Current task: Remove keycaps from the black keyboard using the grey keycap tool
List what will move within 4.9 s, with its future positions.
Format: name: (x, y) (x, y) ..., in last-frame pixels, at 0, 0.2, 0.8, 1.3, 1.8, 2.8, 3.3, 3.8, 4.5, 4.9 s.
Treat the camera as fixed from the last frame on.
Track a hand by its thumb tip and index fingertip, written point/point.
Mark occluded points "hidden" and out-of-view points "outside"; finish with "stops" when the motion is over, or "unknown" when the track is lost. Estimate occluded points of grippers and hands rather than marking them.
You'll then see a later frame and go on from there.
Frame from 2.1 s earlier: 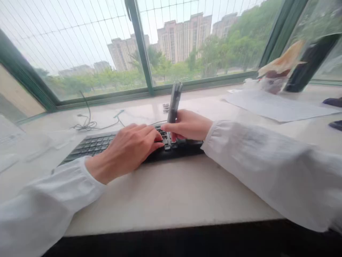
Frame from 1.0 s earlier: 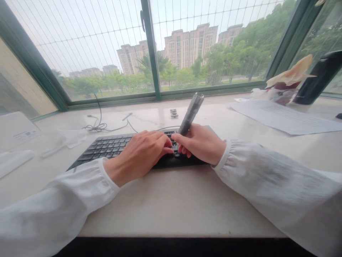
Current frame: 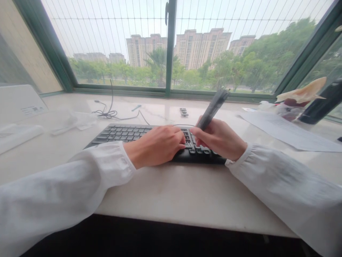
right hand: (191, 131)/(197, 139) (192, 130)/(201, 145) (194, 130)/(201, 143) (195, 130)/(201, 143) (193, 131)/(200, 144) (190, 134)/(195, 143) (189, 134)/(195, 142) (187, 133)/(193, 144) stops

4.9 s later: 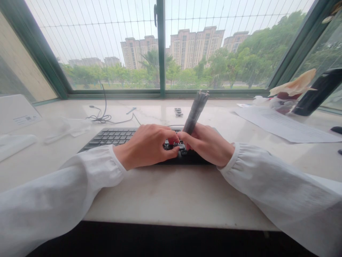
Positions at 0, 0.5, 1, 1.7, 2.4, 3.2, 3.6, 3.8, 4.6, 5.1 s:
right hand: (179, 134)/(184, 142) (180, 133)/(183, 142) (177, 133)/(180, 141) (185, 145)/(184, 145) (185, 144)/(179, 137) (178, 148)/(179, 143) (181, 147)/(179, 140) (180, 147)/(179, 140) (178, 132)/(186, 141) (179, 129)/(186, 144)

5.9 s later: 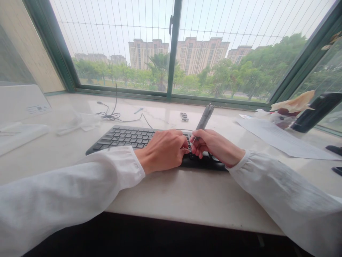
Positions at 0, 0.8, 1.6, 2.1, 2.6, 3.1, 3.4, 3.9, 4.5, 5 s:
left hand: (187, 149)/(185, 150) (186, 148)/(181, 150) (185, 148)/(183, 149) (187, 149)/(184, 150) (187, 149)/(187, 151) (187, 148)/(186, 150) (187, 147)/(185, 150) (187, 149)/(187, 151) (189, 151)/(192, 151) (186, 144)/(190, 149)
right hand: (192, 135)/(191, 145) (189, 133)/(193, 146) (188, 136)/(195, 148) (188, 136)/(196, 147) (189, 138)/(196, 148) (191, 136)/(194, 138) (189, 136)/(192, 140) stops

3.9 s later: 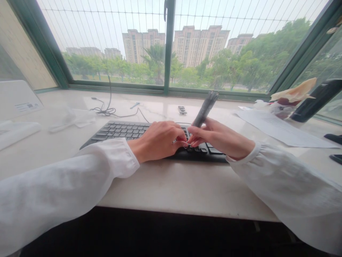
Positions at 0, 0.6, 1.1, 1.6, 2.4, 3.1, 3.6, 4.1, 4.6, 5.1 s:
grey keycap puller tool: (201, 116) (201, 115) (198, 114) stops
left hand: (184, 142)/(184, 144) (186, 144)/(190, 144) (184, 137)/(187, 142) (184, 137)/(187, 138) (185, 144)/(186, 143) (185, 143)/(190, 138) (184, 143)/(189, 139) (184, 144)/(188, 139) (185, 140)/(188, 141) (187, 144)/(186, 142)

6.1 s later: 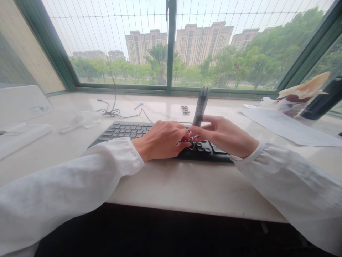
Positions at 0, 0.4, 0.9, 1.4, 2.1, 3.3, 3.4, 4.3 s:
left hand: (188, 142)/(184, 140) (188, 143)/(183, 140) (189, 141)/(182, 140) (188, 141)/(183, 141) (189, 142)/(194, 143) (194, 139)/(202, 140) (194, 141)/(201, 141) (188, 142)/(189, 143)

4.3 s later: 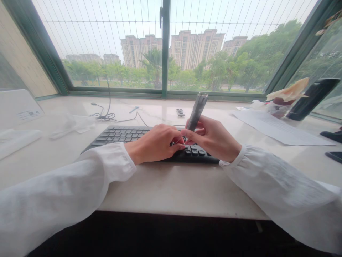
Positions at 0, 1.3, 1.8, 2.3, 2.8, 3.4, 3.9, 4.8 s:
left hand: (183, 145)/(184, 146) (183, 147)/(183, 146) (181, 145)/(179, 146) (181, 146)/(177, 146) (180, 145)/(179, 146) (176, 147)/(182, 146) (176, 148)/(182, 147) (182, 145)/(178, 145)
right hand: (181, 132)/(183, 129) (185, 131)/(189, 141) (184, 131)/(187, 135) (185, 130)/(187, 134) (185, 130)/(186, 134) (184, 130)/(185, 134) (183, 130)/(185, 133) (185, 122)/(186, 137)

